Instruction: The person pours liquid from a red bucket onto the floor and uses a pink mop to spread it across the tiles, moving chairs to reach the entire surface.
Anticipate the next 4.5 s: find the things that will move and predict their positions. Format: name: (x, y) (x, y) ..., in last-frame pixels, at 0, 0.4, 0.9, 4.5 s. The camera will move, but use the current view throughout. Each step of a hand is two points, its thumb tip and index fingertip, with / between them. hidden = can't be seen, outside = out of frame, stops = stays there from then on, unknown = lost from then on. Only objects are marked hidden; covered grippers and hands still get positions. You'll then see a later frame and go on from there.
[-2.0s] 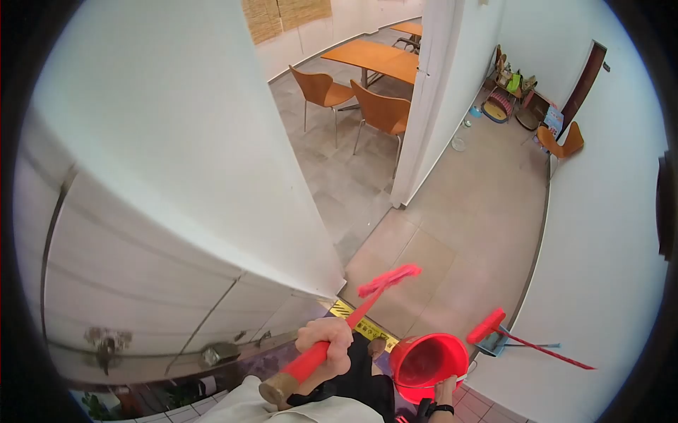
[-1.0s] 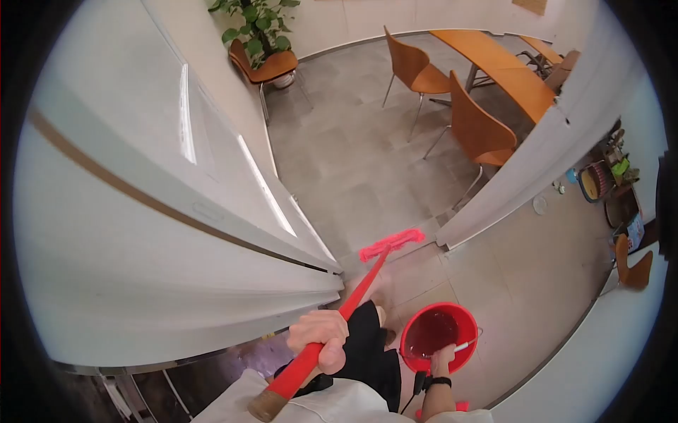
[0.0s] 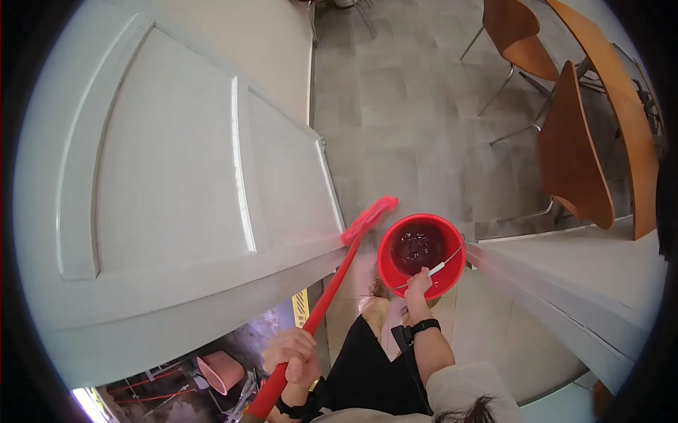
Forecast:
pink mop with red handle: (326, 298) (348, 263) (364, 239) hidden
left hand: (298, 357)/(301, 363) (322, 318)/(319, 326) (298, 308)/(307, 314) unknown
right hand: (425, 267)/(422, 276) (438, 280)/(436, 286) (435, 287)/(439, 287) unknown

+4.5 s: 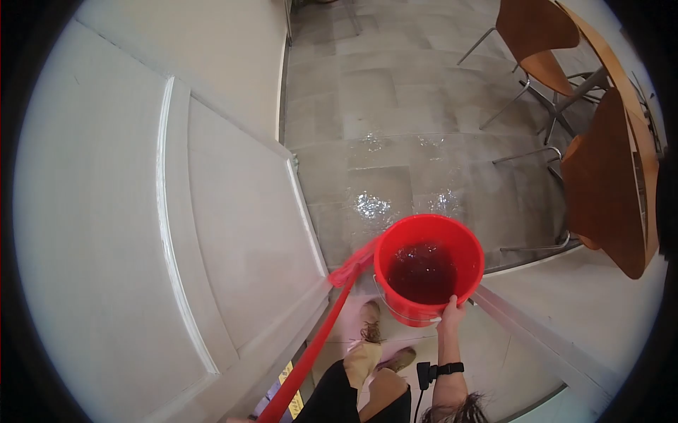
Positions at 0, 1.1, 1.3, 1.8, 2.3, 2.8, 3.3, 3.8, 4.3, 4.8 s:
red plastic bucket: hidden (459, 367) (455, 379) (433, 385) (435, 389) (445, 390) (446, 384) (447, 379) (445, 379) (453, 371)
pink mop with red handle: hidden (388, 413) (397, 411) (389, 416) (389, 389) (388, 397) (376, 392) (386, 369) (396, 362) (388, 388)

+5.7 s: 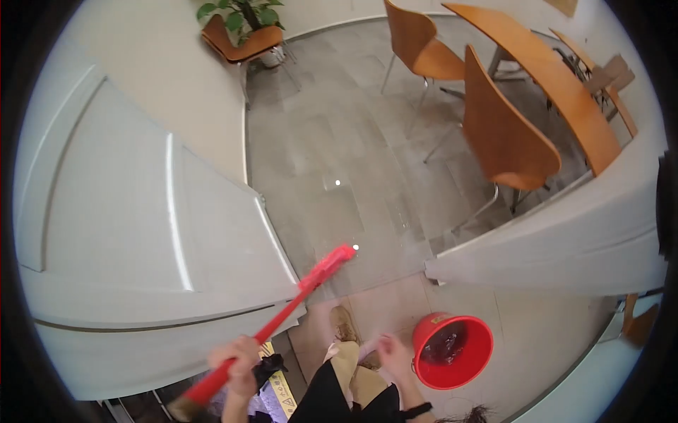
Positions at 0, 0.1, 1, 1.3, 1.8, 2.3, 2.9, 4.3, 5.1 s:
pink mop with red handle: (273, 325) (262, 321) (300, 88) (321, 49) (333, 72) (357, 84) (354, 86) (302, 155) (311, 121)
left hand: (245, 360)/(245, 367) (252, 364)/(251, 367) (250, 10)/(263, 35) outside (297, 25)/(298, 32) (313, 36)/(306, 40) (323, 35)/(320, 37) (287, 65)/(289, 62) (306, 47)/(303, 48)
right hand: (380, 347)/(386, 336) (327, 335)/(335, 317) (297, 136)/(309, 140) (320, 95)/(330, 98) (338, 107)/(343, 115) (337, 95)/(337, 101) (338, 91)/(340, 93) (297, 116)/(296, 116) (307, 103)/(306, 104)

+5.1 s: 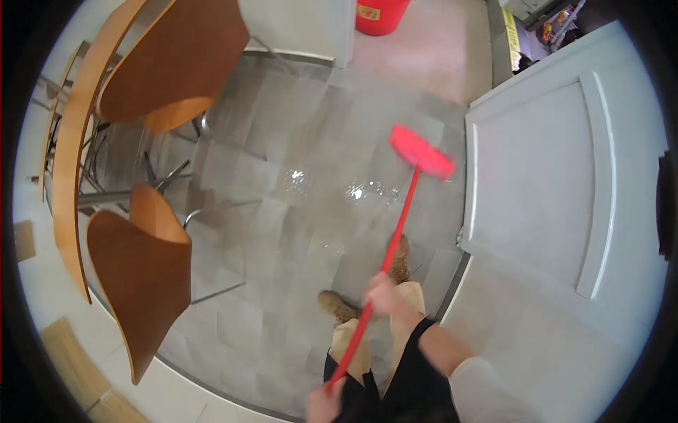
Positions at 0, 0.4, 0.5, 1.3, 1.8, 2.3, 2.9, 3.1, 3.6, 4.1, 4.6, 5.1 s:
pink mop with red handle: (389, 259) (360, 274) (348, 299) (324, 324) (305, 336) (317, 307) (332, 269) (332, 215) (331, 252) (322, 321) (339, 374) (339, 394)
left hand: (328, 386)/(329, 389) (329, 388)/(325, 397) (319, 412)/(318, 417) outside outside outside (301, 390)/(304, 400) (324, 345)/(324, 354) (320, 381)/(322, 394) (309, 419)/(310, 421) outside outside
right hand: (370, 300)/(372, 300) (351, 310)/(353, 307) (343, 336)/(345, 333) (327, 370)/(327, 369) (313, 384)/(315, 383) (325, 368)/(327, 364) (329, 336)/(331, 334) (339, 260)/(339, 256) (334, 290)/(337, 289) (323, 349)/(327, 345) (349, 366)/(351, 363) (352, 407)/(354, 400)

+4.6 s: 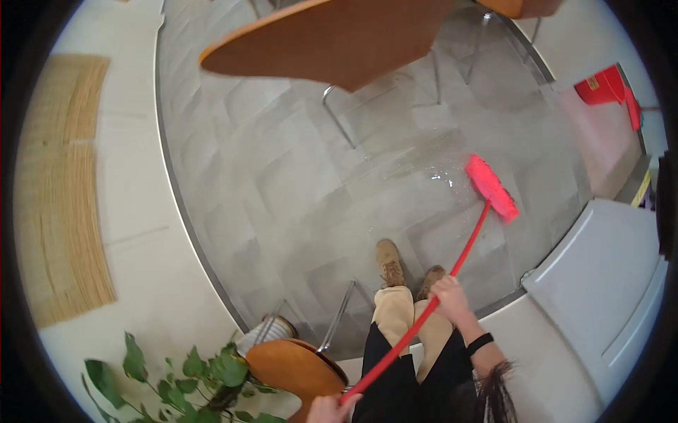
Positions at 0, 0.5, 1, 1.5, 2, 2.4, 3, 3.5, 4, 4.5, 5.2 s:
pink mop with red handle: (435, 299) (377, 325) (354, 330) (381, 329) (452, 270) (404, 243) (399, 242) (413, 276) (430, 303) (359, 285) (289, 271)
left hand: (355, 396)/(343, 402) outside outside (333, 422)/outside (381, 384)/(373, 391) (344, 385)/(329, 392) (272, 345)/(255, 345) (285, 360)/(264, 358) (297, 344)/(269, 342) (222, 296)/(207, 293) (169, 278)/(160, 277)
right hand: (430, 299)/(436, 297) (367, 349)/(375, 343) (348, 365)/(351, 358) (381, 356)/(386, 348) (441, 285)/(449, 275) (384, 283)/(389, 277) (367, 265)/(370, 264) (367, 295)/(372, 293) (396, 302)/(403, 303) (331, 278)/(339, 280) (253, 265)/(260, 268)

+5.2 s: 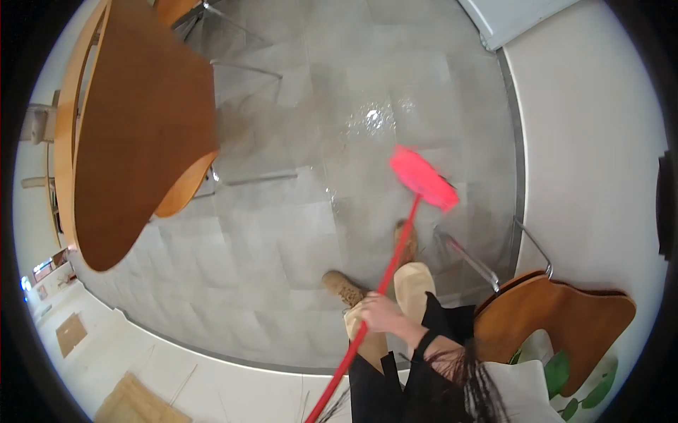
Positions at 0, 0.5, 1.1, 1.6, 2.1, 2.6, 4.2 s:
pink mop with red handle: (382, 289) (366, 311) (331, 340) (358, 319) (342, 346) (295, 365) (316, 393)
left hand: (322, 416)/(318, 422) (300, 419)/(297, 422) outside outside outside outside outside
right hand: (361, 324)/(368, 318) (357, 329)/(360, 324) (327, 369)/(328, 366) (355, 338)/(363, 329) (345, 356)/(351, 347) (303, 376)/(305, 369) (350, 416)/(346, 413)

